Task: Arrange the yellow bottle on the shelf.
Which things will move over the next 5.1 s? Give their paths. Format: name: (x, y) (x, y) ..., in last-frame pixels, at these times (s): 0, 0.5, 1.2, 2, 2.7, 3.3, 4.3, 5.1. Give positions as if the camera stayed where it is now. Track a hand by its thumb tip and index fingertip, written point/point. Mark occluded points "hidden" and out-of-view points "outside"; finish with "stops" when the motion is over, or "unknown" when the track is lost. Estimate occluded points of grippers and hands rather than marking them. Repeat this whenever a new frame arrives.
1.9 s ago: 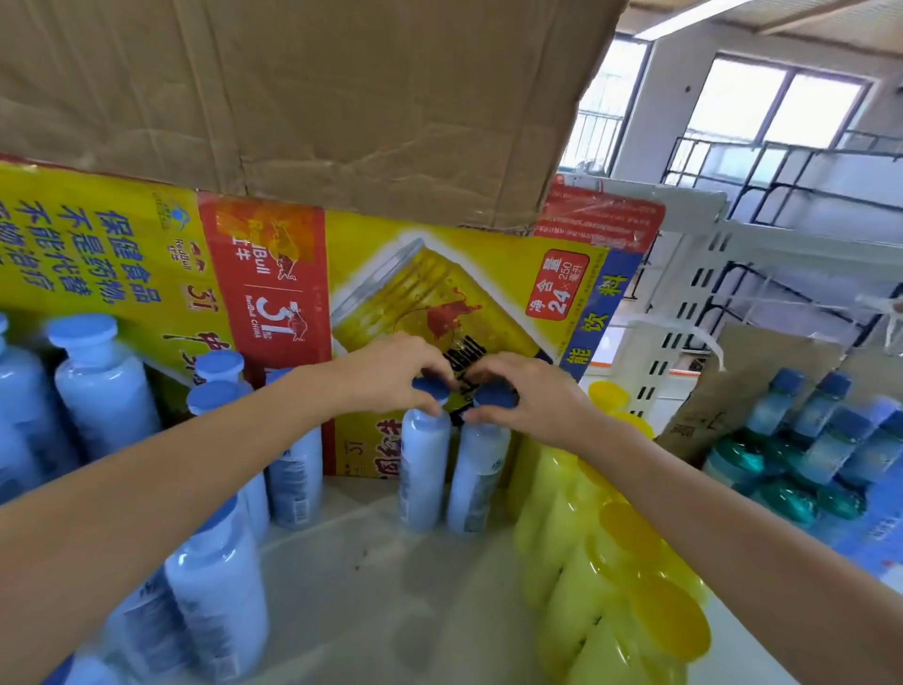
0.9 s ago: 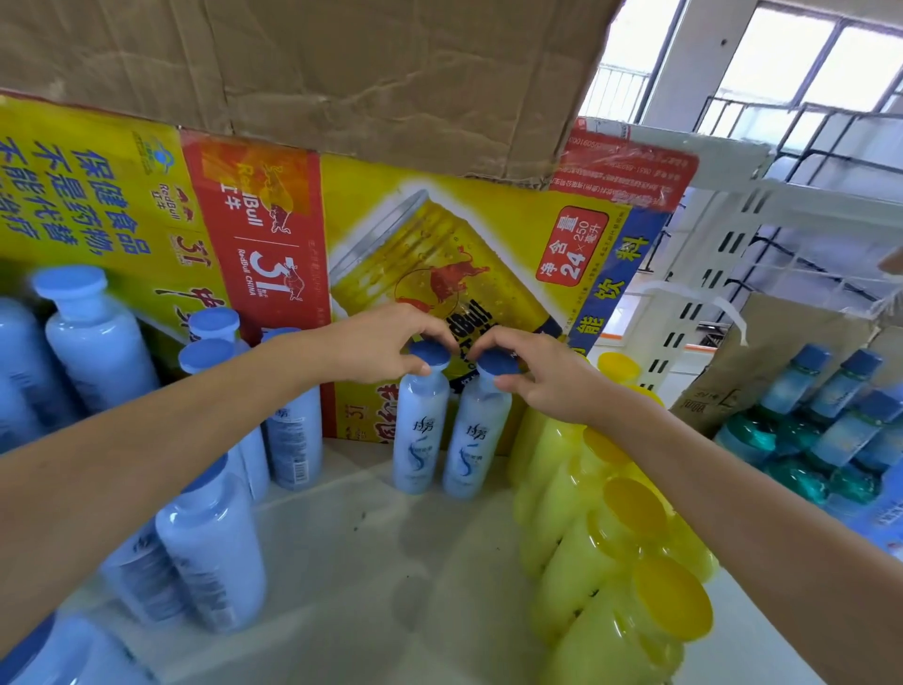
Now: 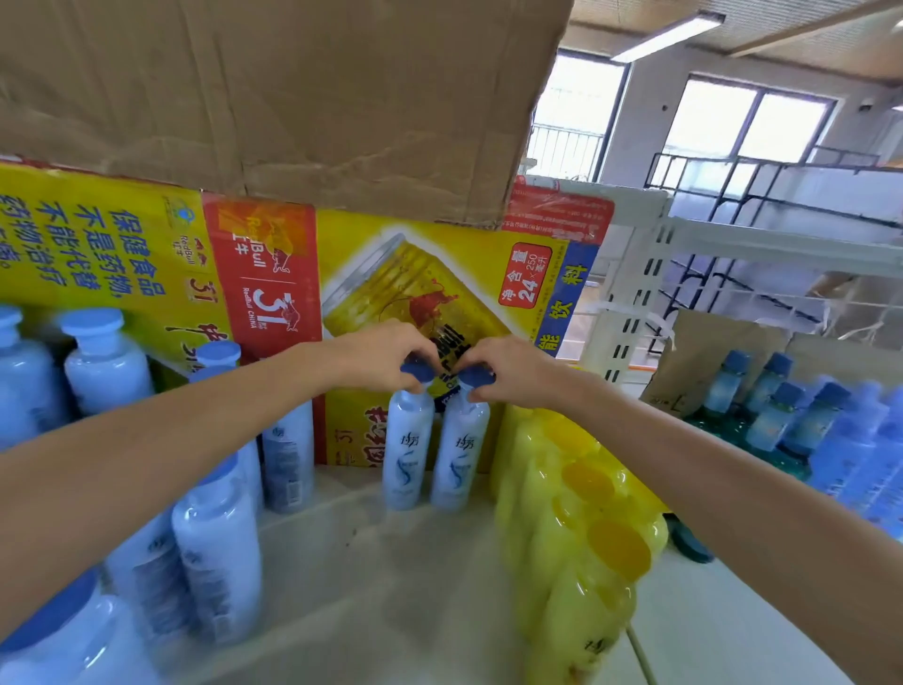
small light blue bottle: (408, 439) (440, 429) (437, 435) (438, 438) (442, 435) (439, 425) stops
small light blue bottle: (460, 442) (483, 427) (478, 433) (480, 434) (483, 436) (473, 443) (473, 443) hidden
small light blue bottle: (236, 455) (236, 455) (236, 455) (236, 455) (236, 455) (236, 455) (235, 421) (407, 471)
small light blue bottle: (288, 441) (288, 441) (288, 441) (288, 441) (288, 441) (288, 441) (318, 435) (471, 469)
left hand: (427, 387)/(442, 372) (454, 380)/(471, 363) (440, 405)/(472, 360) (425, 407)/(460, 364) (445, 393)/(465, 349) (237, 383)/(254, 350) (253, 378)/(271, 352) (421, 417)/(454, 397)
right hand: (465, 391)/(450, 365) (484, 383)/(472, 352) (485, 390)/(474, 353) (489, 386)/(475, 355) (488, 395)/(476, 351) (341, 385)/(320, 335) (305, 383)/(294, 354) (469, 422)/(458, 392)

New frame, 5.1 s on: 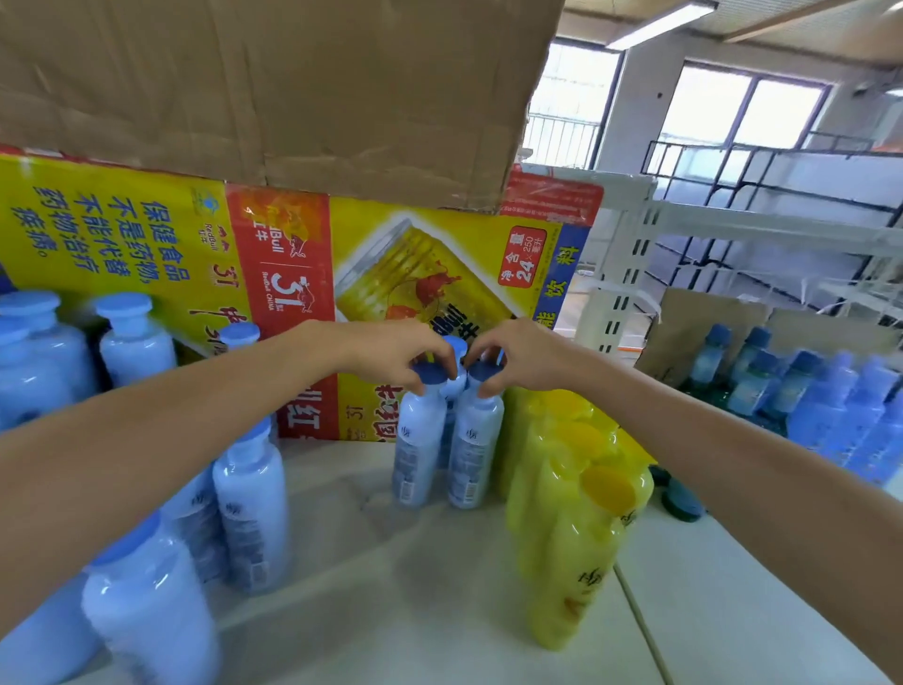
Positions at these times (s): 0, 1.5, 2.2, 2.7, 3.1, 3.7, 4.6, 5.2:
small light blue bottle: (418, 438) (413, 438) (419, 433) (427, 432) (442, 432) (443, 429) (441, 430) (449, 423)
left hand: (430, 389)/(459, 371) (442, 386)/(444, 356) (439, 383)/(449, 356) (448, 382)/(461, 356) (464, 382)/(477, 358) (459, 392)/(472, 360) (463, 391)/(470, 355) (348, 361)/(363, 328)
right hand: (473, 392)/(462, 366) (452, 386)/(463, 374) (457, 381)/(455, 377) (478, 388)/(470, 364) (485, 384)/(477, 359) (492, 389)/(479, 361) (488, 394)/(482, 358) (423, 362)/(412, 325)

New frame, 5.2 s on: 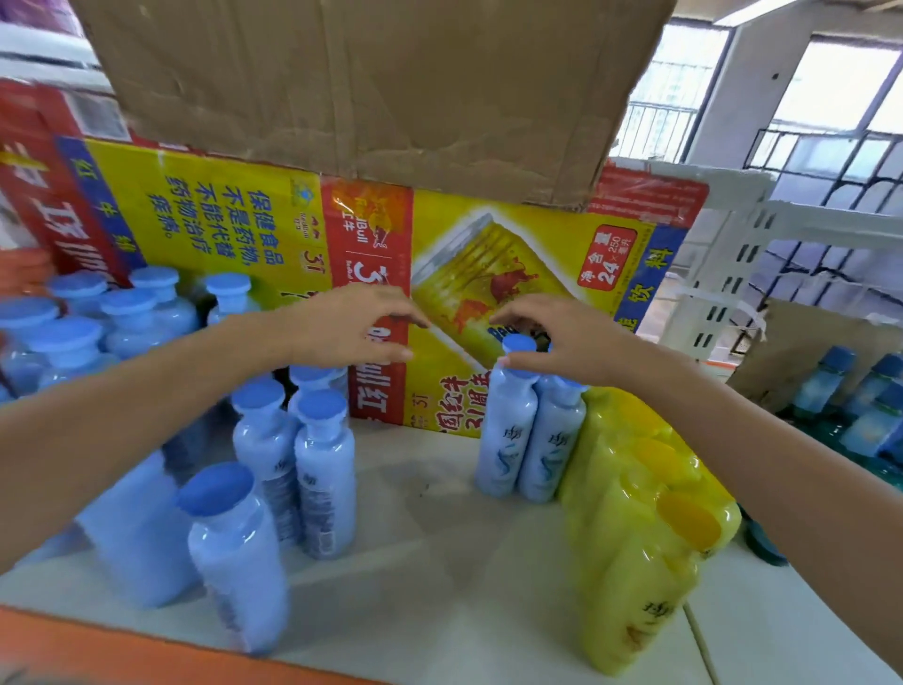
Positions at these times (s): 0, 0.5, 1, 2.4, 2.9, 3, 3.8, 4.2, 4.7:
small light blue bottle: (268, 459) (268, 459) (260, 454) (488, 465) (485, 470) (485, 471) (480, 472) (482, 479) (493, 466)
small light blue bottle: (326, 476) (326, 476) (339, 478) (553, 481) (555, 487) (555, 487) (544, 483) (542, 479) (551, 466)
left hand: (418, 352)/(435, 320) (281, 399)/(289, 364) (272, 414)/(301, 388) (493, 415)/(536, 415) (519, 427)/(522, 397) (511, 426)/(526, 401) (514, 423)/(520, 397) (503, 430)/(527, 399) (519, 424)/(534, 393)
right hand: (492, 360)/(483, 321) (329, 414)/(309, 371) (339, 432)/(319, 401) (543, 426)/(558, 398) (567, 450)/(547, 410) (570, 447)/(548, 411) (550, 440)/(538, 404) (539, 436)/(539, 396) (561, 420)/(549, 386)

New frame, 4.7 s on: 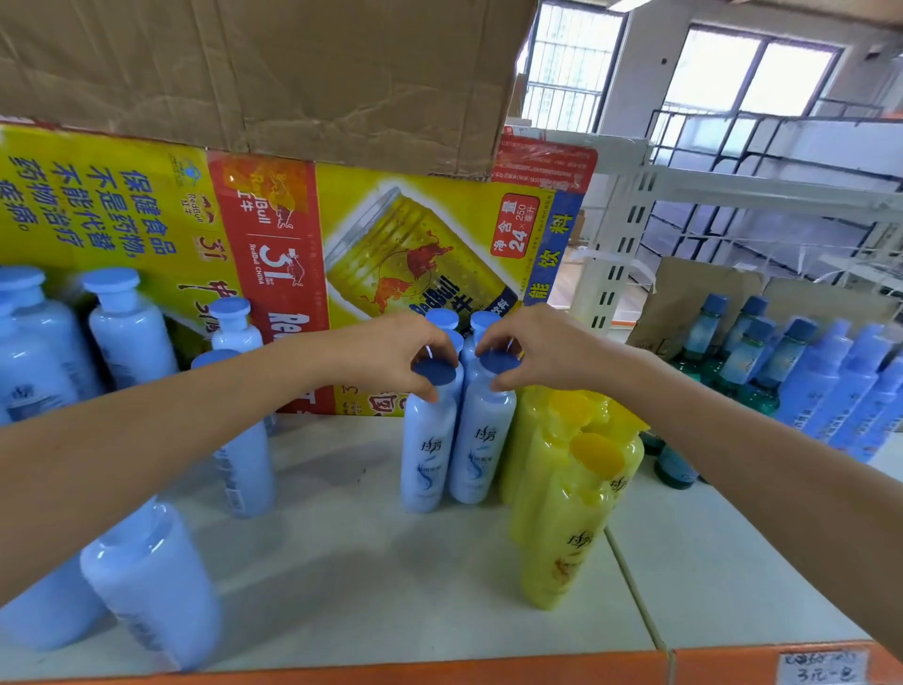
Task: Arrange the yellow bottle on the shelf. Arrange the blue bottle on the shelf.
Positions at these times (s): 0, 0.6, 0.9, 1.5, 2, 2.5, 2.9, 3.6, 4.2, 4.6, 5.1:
small light blue bottle: (150, 579) (150, 579) (150, 579) (150, 579) (150, 579) (150, 579) (150, 579) (136, 537) (239, 487) (362, 500) (385, 513)
small light blue bottle: (238, 441) (238, 441) (238, 441) (238, 441) (238, 441) (238, 441) (238, 441) (231, 442) (337, 462) (450, 508) (451, 508)
left hand: (446, 393)/(460, 362) (454, 401)/(472, 365) (457, 395)/(470, 362) (453, 389)/(473, 361) (428, 381)/(443, 342) (339, 408)/(351, 363) (162, 501)/(166, 438) (123, 479)/(153, 433) (245, 427)/(266, 377) (365, 445)/(391, 400) (414, 480)/(436, 421)
right hand: (486, 384)/(473, 354) (494, 390)/(476, 361) (495, 392)/(477, 361) (494, 391)/(476, 359) (494, 386)/(488, 336) (483, 424)/(464, 371) (359, 463)/(334, 397) (210, 407)/(180, 349) (329, 401)/(303, 378) (453, 454)/(432, 417) (443, 473)/(451, 411)

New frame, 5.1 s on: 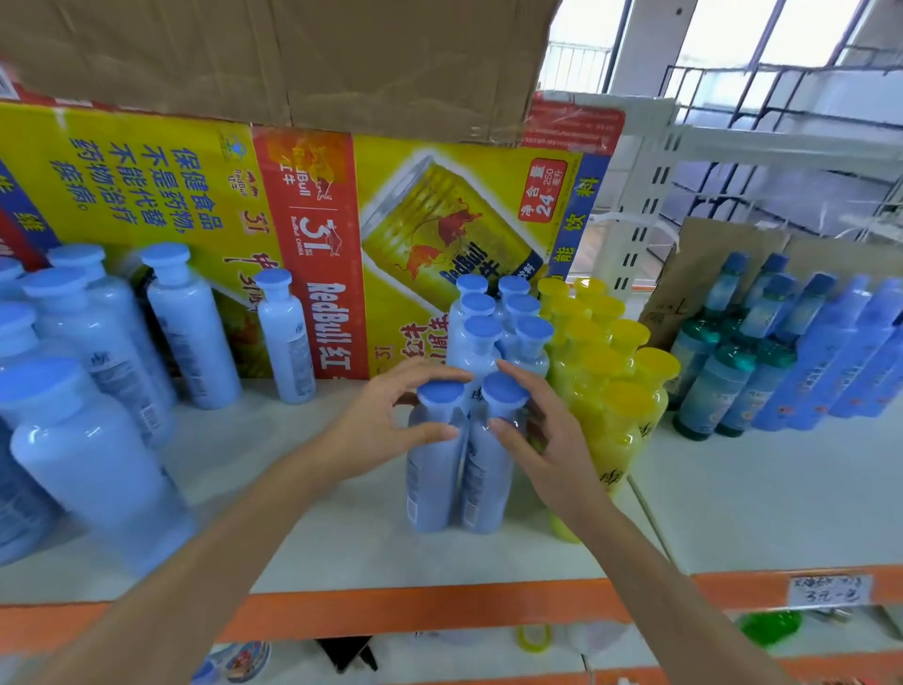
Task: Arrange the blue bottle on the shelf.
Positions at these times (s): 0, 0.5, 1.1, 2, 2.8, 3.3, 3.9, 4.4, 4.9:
small light blue bottle: (435, 458) (434, 448) (434, 445) (440, 439) (441, 444) (465, 428) (483, 423) stops
small light blue bottle: (491, 455) (493, 452) (489, 450) (493, 440) (496, 447) (518, 431) (531, 423) stops
left hand: (465, 424)/(481, 373) (461, 477)/(424, 405) (453, 497)/(423, 436) (443, 498)/(432, 435) (463, 394)/(466, 355) (483, 374)/(489, 336) (508, 373)/(510, 339) (506, 377)/(512, 339) (502, 378)/(508, 338)
right hand: (487, 421)/(492, 365) (475, 498)/(494, 426) (473, 515)/(491, 441) (469, 503)/(507, 444) (491, 399)/(489, 350) (513, 383)/(508, 347) (532, 381)/(525, 345) stops

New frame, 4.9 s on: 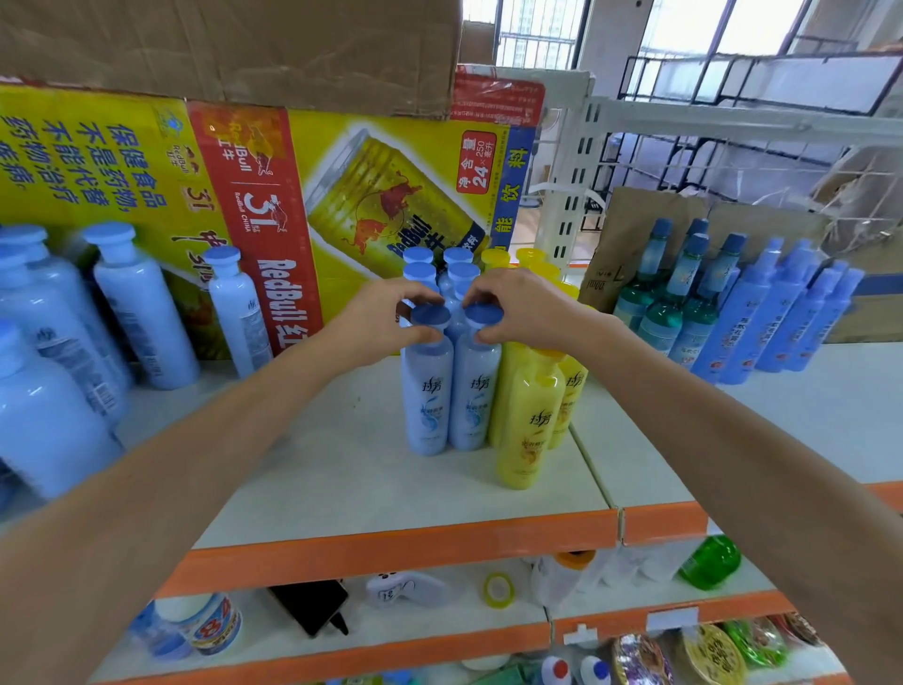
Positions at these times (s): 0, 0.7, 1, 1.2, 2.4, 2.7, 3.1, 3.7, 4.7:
small light blue bottle: (238, 314) (238, 314) (238, 314) (238, 314) (275, 325) (323, 381) (365, 417) (385, 417) (413, 422)
left hand: (439, 334)/(445, 299) (423, 314)/(429, 285) (318, 285)/(320, 257) (276, 266)/(272, 235) (287, 261)/(299, 244) (343, 317)/(359, 294) (391, 362)/(414, 338) (405, 368)/(419, 332) (432, 355)/(424, 317)
right hand: (472, 336)/(463, 303) (453, 308)/(450, 279) (403, 284)/(390, 238) (367, 278)/(350, 231) (382, 286)/(375, 249) (409, 313)/(401, 270) (440, 347)/(431, 300) (465, 375)/(452, 331) (462, 386)/(448, 335)

